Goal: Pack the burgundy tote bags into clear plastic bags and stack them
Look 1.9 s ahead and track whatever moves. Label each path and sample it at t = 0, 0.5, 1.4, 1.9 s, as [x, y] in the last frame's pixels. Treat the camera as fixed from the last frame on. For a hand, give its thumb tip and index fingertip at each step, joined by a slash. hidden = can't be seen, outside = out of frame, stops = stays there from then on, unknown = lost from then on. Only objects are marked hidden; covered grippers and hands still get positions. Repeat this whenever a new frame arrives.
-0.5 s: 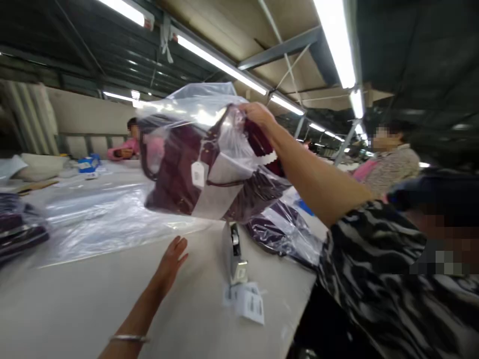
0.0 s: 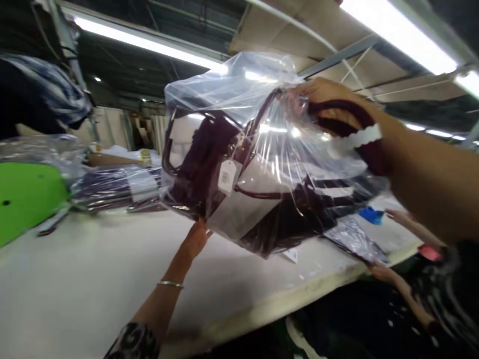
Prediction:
burgundy tote bag in clear plastic bag: [258, 179] [233, 242] [192, 265] [180, 243]
left hand: [206, 216]/[208, 215] [159, 276]/[162, 273] [147, 284]/[148, 285] [163, 206]/[159, 195]

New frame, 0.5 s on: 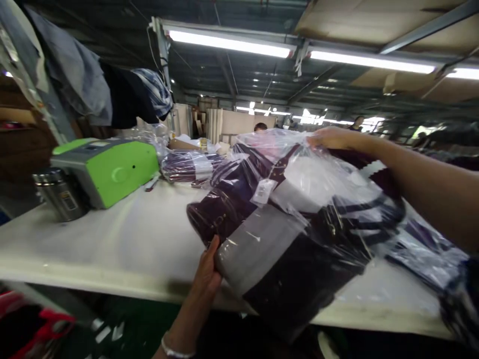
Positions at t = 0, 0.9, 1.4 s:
burgundy tote bag in clear plastic bag: [284, 229] [241, 239] [236, 217]
left hand: [221, 237]/[222, 235] [212, 239]/[211, 241] [223, 185]/[220, 174]

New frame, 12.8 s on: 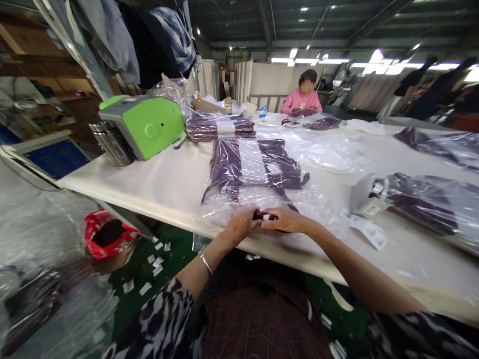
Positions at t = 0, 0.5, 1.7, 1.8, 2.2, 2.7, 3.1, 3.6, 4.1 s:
left hand: [262, 223]/[260, 215] [256, 218]/[258, 214] [264, 227]/[268, 216] [263, 227]/[266, 220] [272, 229]/[272, 219] [277, 230]/[281, 226] [269, 231]/[270, 227] [275, 231]/[281, 217] [275, 230]/[281, 215]
right hand: [261, 225]/[258, 219] [263, 229]/[258, 213] [282, 237]/[275, 227] [287, 234]/[276, 221] [278, 224]/[267, 210] [275, 222]/[267, 214] [285, 213]/[291, 218] [282, 211]/[285, 219] [277, 207]/[276, 212]

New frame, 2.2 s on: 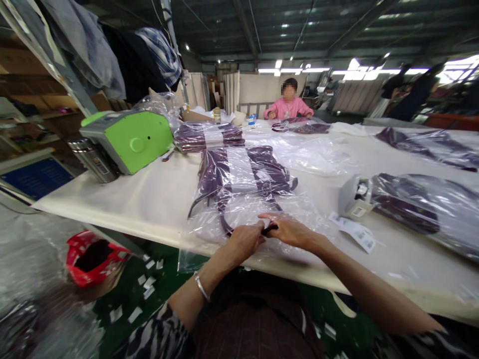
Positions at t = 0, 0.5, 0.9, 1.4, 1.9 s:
left hand: [262, 240]/[262, 229] [267, 240]/[271, 235] [259, 242]/[260, 237] [265, 241]/[271, 225] [265, 240]/[271, 224]
right hand: [268, 234]/[257, 219] [265, 232]/[257, 223] [274, 222]/[280, 226] [271, 220]/[275, 227] [266, 216]/[266, 221]

